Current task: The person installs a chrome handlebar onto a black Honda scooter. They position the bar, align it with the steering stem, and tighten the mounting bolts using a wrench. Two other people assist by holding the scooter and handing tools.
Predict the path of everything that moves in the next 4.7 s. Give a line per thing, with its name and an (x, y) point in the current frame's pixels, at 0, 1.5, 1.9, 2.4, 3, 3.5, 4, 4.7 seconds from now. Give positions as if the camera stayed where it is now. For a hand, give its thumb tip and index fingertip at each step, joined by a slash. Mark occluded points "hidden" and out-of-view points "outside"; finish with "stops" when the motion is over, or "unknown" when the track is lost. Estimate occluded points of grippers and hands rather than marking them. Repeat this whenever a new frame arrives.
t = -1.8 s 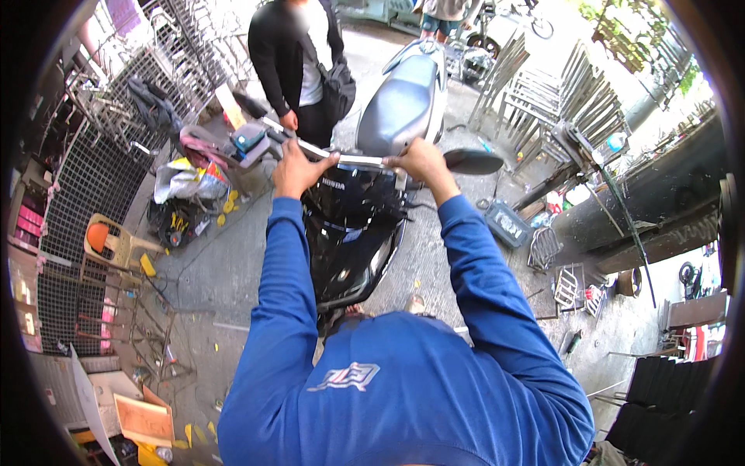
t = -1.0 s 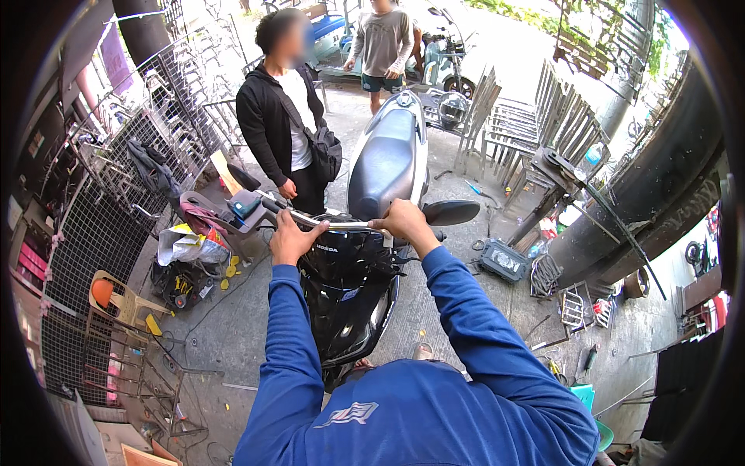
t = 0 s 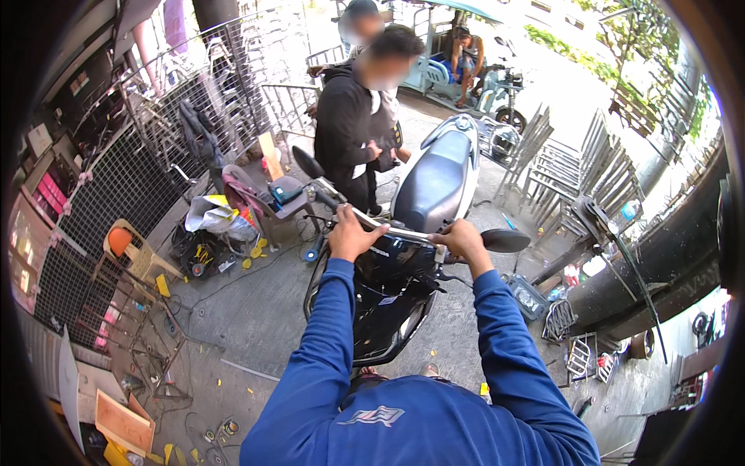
curved chrome handlebar tube: (398, 233) (503, 415) (494, 417) (514, 424) outside (526, 453) outside (417, 440)
left hand: (387, 228)/(344, 204) (394, 281)/(398, 254) (438, 392)/(440, 389) (438, 408)/(446, 408) (416, 391)/(406, 383) (461, 372)/(450, 371) (524, 353)/(515, 350) (542, 357)/(538, 354)
right hand: (429, 239)/(445, 243) (501, 428)/(504, 432) (488, 426)/(493, 433) (502, 438)/(507, 446) outside (506, 460)/(506, 462) (487, 461)/(477, 461) (432, 427)/(427, 423)

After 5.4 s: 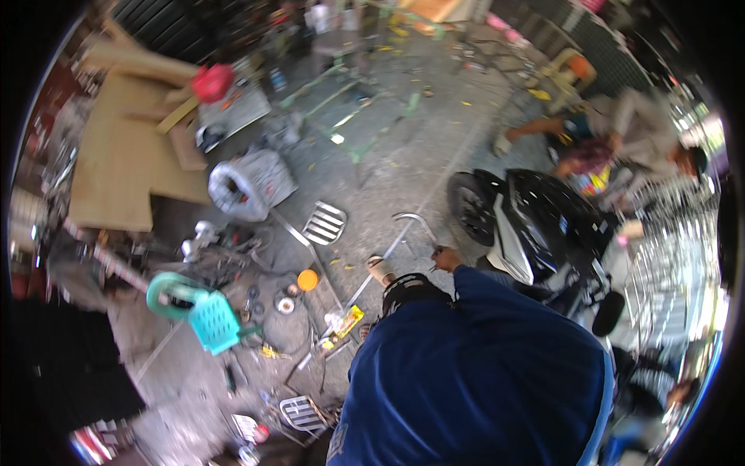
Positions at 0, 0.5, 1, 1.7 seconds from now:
curved chrome handlebar tube: (432, 235) (441, 256) (455, 253) (416, 326)
left hand: (355, 356)/(352, 356) (364, 294)/(357, 291) (342, 248)/(336, 243) (329, 194)/(328, 186)
right hand: (429, 257)/(434, 253) (444, 271)/(447, 269) (450, 268)/(451, 270) (395, 328)/(393, 332)

